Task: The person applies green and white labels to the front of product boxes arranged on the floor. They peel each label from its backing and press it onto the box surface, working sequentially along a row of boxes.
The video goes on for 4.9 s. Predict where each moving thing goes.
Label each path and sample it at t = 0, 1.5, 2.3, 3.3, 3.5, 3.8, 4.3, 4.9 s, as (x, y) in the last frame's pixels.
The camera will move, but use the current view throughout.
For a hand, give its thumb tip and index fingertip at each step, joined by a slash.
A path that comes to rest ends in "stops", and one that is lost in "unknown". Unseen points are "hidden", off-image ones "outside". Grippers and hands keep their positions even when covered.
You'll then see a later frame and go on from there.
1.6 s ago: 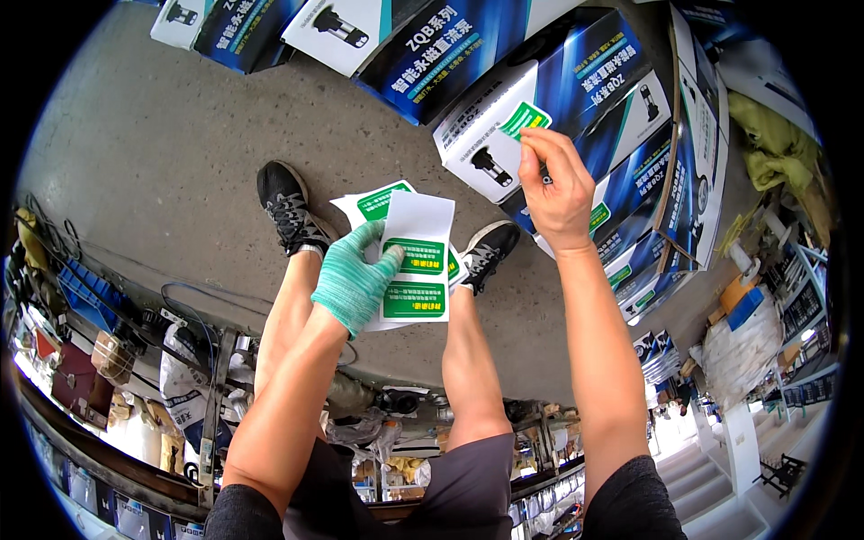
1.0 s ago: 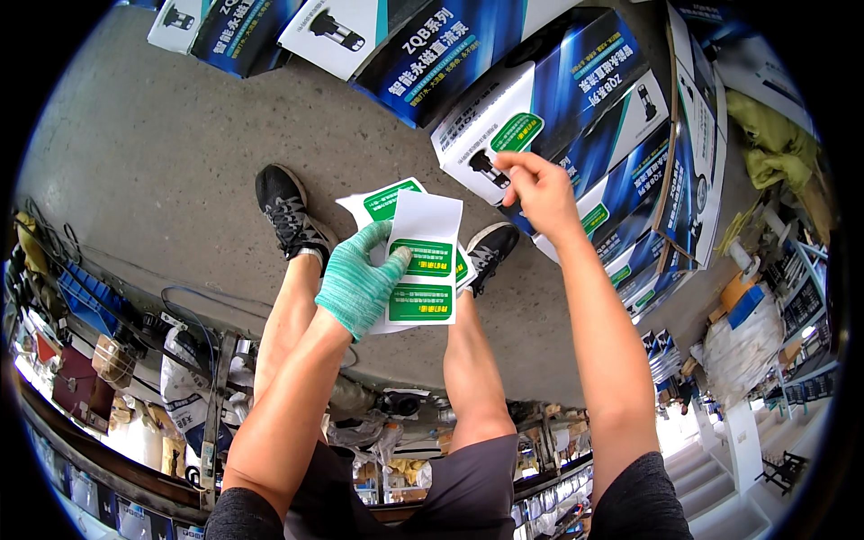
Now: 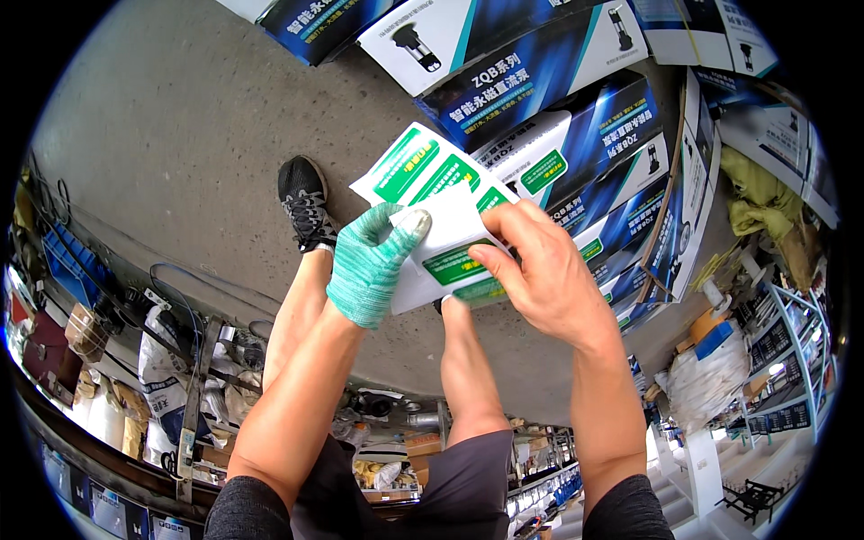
green and white label: (459, 262) (415, 241) (452, 22) hidden hidden hidden hidden (448, 19)
green and white label: (479, 289) hidden (394, 265) (401, 273) (403, 278) (405, 285) hidden hidden
stack of label sheets: (432, 216) (388, 223) (345, 202) (373, 213) (390, 213) (392, 214) (414, 228) (448, 258)
white backing sheet: (452, 243) (410, 231) (373, 238) (384, 249) (401, 251) (403, 253) (417, 272) (467, 290)
white backing sheet: hidden hidden (445, 229) (445, 229) (455, 241) (455, 245) (473, 262) (477, 254)
left hand: (424, 220)/(421, 214) (383, 211)/(382, 213) (328, 195)/(326, 197) (362, 216)/(354, 218) (389, 237)/(377, 238) (391, 242)/(379, 241) (408, 270)/(394, 262) (427, 305)/(413, 291)
right hand: (484, 254)/(484, 224) (453, 220)/(450, 201) (466, 4)/outside (474, 240)/(478, 215) (473, 237)/(475, 224) (468, 241)/(474, 232) (465, 243)/(463, 236) (483, 203)/(453, 202)

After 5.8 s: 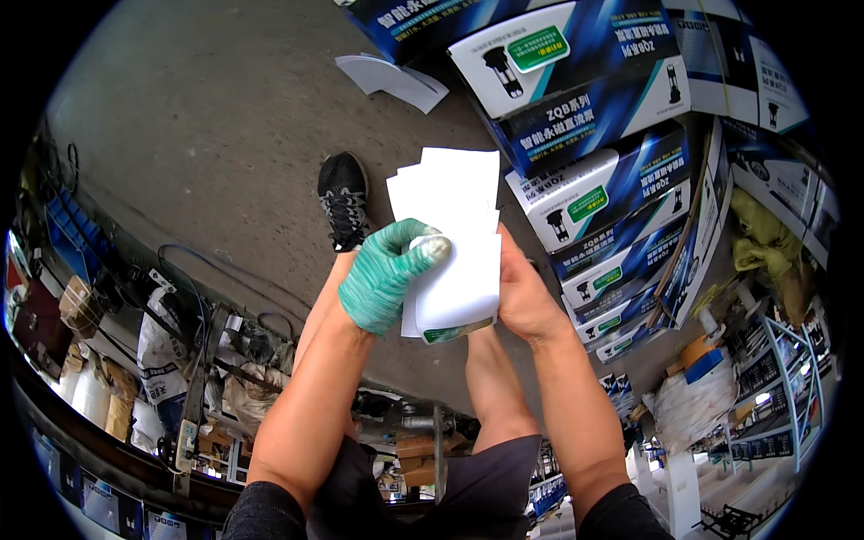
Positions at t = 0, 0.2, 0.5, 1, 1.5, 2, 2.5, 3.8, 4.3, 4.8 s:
green and white label: (456, 331) (425, 294) (368, 265) (349, 261) hidden hidden hidden outside (112, 447) (99, 477)
stack of label sheets: (448, 240) (381, 216) (317, 200) (299, 202) (162, 271) hidden hidden hidden (40, 192) hidden
bundle of label sheets: (391, 81) (391, 81) (388, 77) (390, 96) (200, 402) (93, 505) hidden hidden hidden hidden
white backing sheet: (458, 277) (410, 247) (348, 227) (328, 224) hidden hidden hidden (46, 417) (48, 214) (27, 240)
left hand: (442, 240)/(439, 240) (379, 205)/(379, 209) (314, 197)/(316, 200) (294, 199)/(299, 199) (120, 316)/(189, 242) unknown
right hand: (461, 268)/(461, 218) (444, 181)/(440, 168) (404, 90)/(436, 81) (444, 160)/(441, 135) (336, 472)/(225, 463) unknown

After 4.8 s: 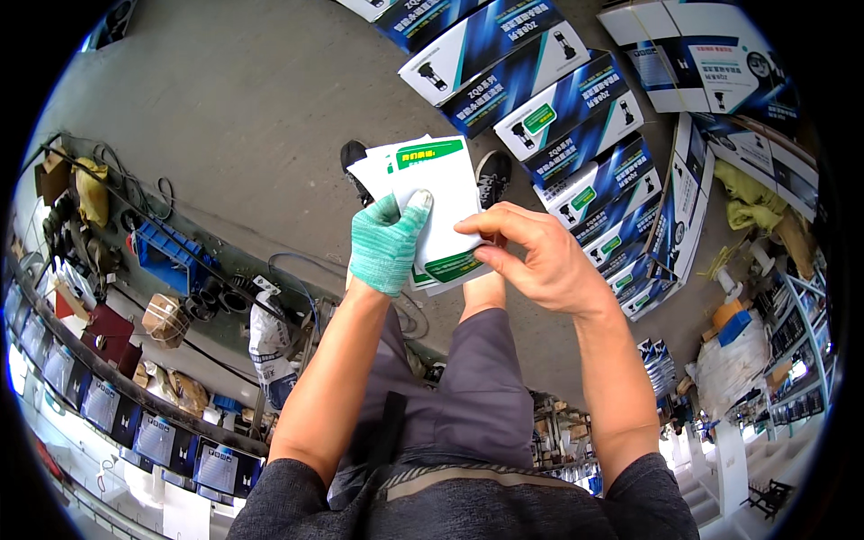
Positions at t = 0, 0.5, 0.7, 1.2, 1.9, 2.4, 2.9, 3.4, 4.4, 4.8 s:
green and white label: (456, 265) (462, 256) (462, 254) (465, 254) (462, 256) (458, 249) (457, 251) (459, 248) (483, 216) (488, 236)
stack of label sheets: (432, 209) (439, 201) (438, 198) (445, 197) (443, 198) (437, 196) (446, 198) (441, 200) (450, 197) (461, 198)
white backing sheet: (443, 219) (448, 210) (450, 208) (454, 205) (454, 209) (447, 204) (456, 207) (450, 205) (453, 193) (463, 197)
left hand: (424, 197)/(427, 194) (426, 186)/(429, 183) (424, 186)/(427, 183) (431, 179)/(436, 178) (437, 187)/(441, 184) (425, 179)/(431, 179) (436, 184)/(443, 187) (428, 182)/(437, 186) (438, 188)/(444, 191) (452, 201)/(455, 204)
right hand: (484, 253)/(464, 230) (497, 246)/(487, 235) (496, 245)/(485, 228) (499, 248)/(489, 215) (497, 245)/(488, 228) (493, 242)/(485, 228) (492, 238)/(486, 224) (489, 239)/(485, 227) (508, 237)/(501, 187) (510, 227)/(494, 178)

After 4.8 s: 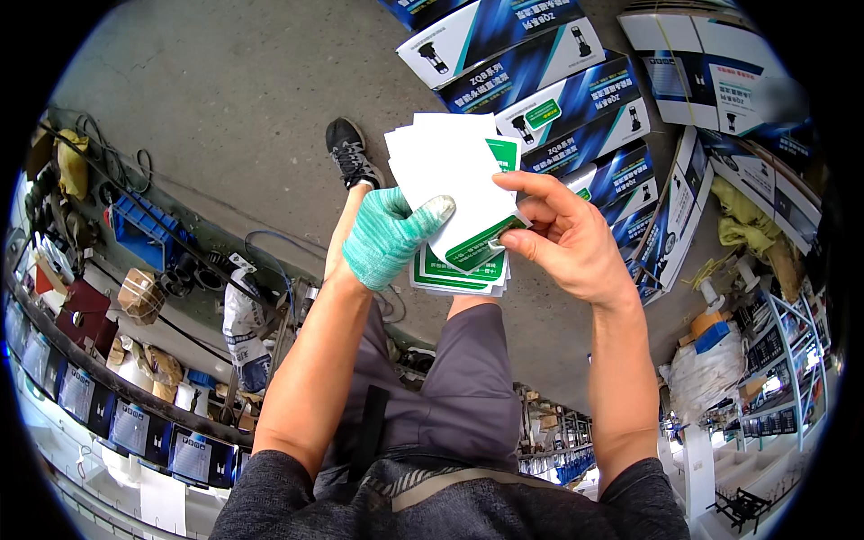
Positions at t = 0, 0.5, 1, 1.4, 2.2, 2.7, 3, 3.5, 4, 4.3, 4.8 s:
green and white label: (482, 244) (481, 245) (470, 246) (470, 235) (465, 236) (466, 234) (466, 234) (460, 215) (461, 205) (474, 166) (474, 180)
stack of label sheets: (456, 200) (459, 200) (456, 200) (453, 192) (450, 195) (453, 191) (453, 189) (442, 186) (453, 193) (441, 187) (449, 200)
white backing sheet: (459, 198) (463, 199) (462, 199) (455, 189) (460, 192) (462, 189) (461, 186) (447, 181) (465, 178) (490, 154) (493, 173)
left hand: (446, 202)/(447, 202) (456, 205)/(457, 206) (449, 194)/(451, 203) (447, 185)/(448, 194) (448, 189)/(448, 195) (450, 187)/(449, 188) (451, 184)/(451, 185) (434, 176)/(434, 177) (427, 166)/(441, 183) (455, 202)/(455, 193) (469, 215)/(461, 211)
right hand: (509, 240)/(497, 182) (515, 236)/(498, 213) (503, 235)/(489, 216) (503, 226)/(490, 205) (497, 224)/(488, 206) (495, 223)/(491, 204) (496, 224)/(493, 213) (502, 221)/(495, 192) (513, 212)/(505, 189) (500, 222)/(498, 199) (503, 218)/(505, 198)

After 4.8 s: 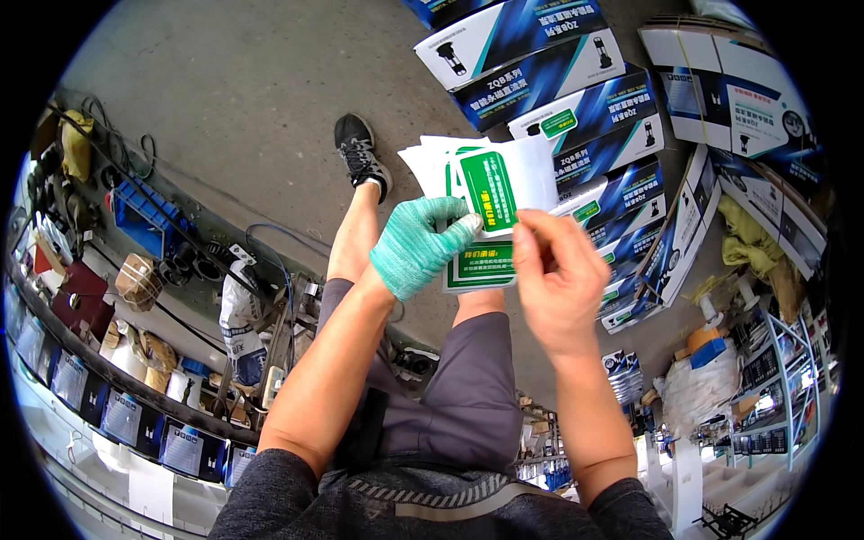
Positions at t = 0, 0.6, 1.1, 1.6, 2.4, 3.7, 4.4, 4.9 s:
green and white label: (489, 190) (507, 218) (505, 221) (503, 204) (495, 205) (482, 39) stops
stack of label sheets: (462, 209) (467, 233) (469, 236) (467, 206) (442, 206) (334, 185) (384, 189) (382, 228)
white backing sheet: (510, 185) (527, 245) (526, 245) (515, 226) (503, 254) (368, 177) (429, 195) (448, 234)
left hand: (482, 227)/(473, 221) (472, 249)/(468, 235) (471, 243)/(471, 233) (478, 242)/(479, 233) (441, 223)/(439, 217) (327, 203)/(329, 201) (376, 209)/(376, 208) (388, 265)/(388, 257)
right hand: (519, 234)/(522, 214) (522, 213)/(519, 203) (516, 218)/(515, 204) (488, 258)/(494, 239) (538, 204)/(527, 209) (555, 26)/(546, 26) (572, 136)/(556, 135) (461, 262)/(481, 187)

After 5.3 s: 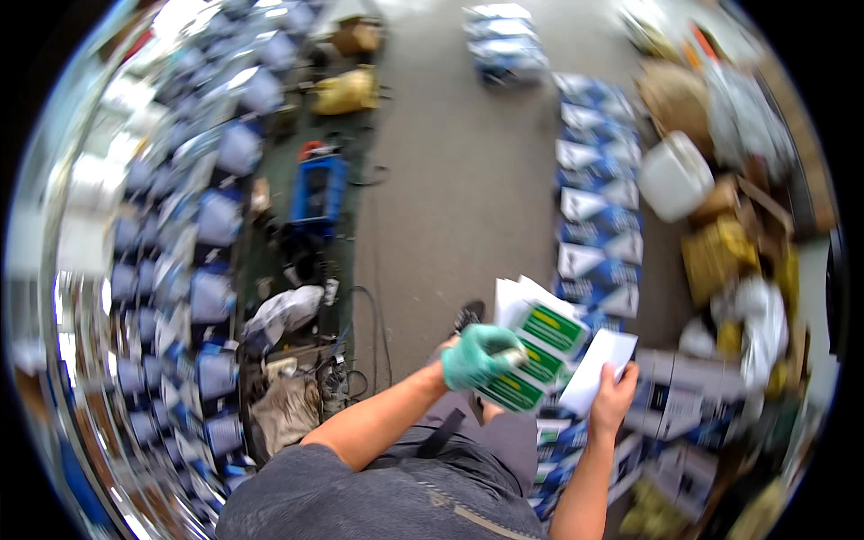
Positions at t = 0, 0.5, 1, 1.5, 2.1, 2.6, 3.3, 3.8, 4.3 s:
green and white label: (553, 327) (497, 347) (513, 279) (531, 215) (539, 129) (606, 126) (620, 88) (600, 143) (570, 267)
stack of label sheets: (527, 344) (484, 373) (467, 298) (457, 242) (499, 163) (573, 131) (587, 83) (534, 154) (482, 208)
left hand: (516, 361)/(521, 360) (474, 391)/(474, 381) (435, 297)/(439, 221) (438, 214)/(427, 163) (486, 154)/(491, 154) (565, 140)/(577, 139) (585, 96)/(601, 96) (544, 145)/(550, 152) (486, 201)/(486, 204)
right hand: (600, 366)/(604, 363) (537, 375)/(516, 339) (486, 320)/(495, 290) (507, 247)/(509, 233) (539, 149)/(529, 149) (577, 116)/(608, 109) (610, 79)/(615, 78) (620, 171)/(608, 165) (564, 269)/(566, 269)

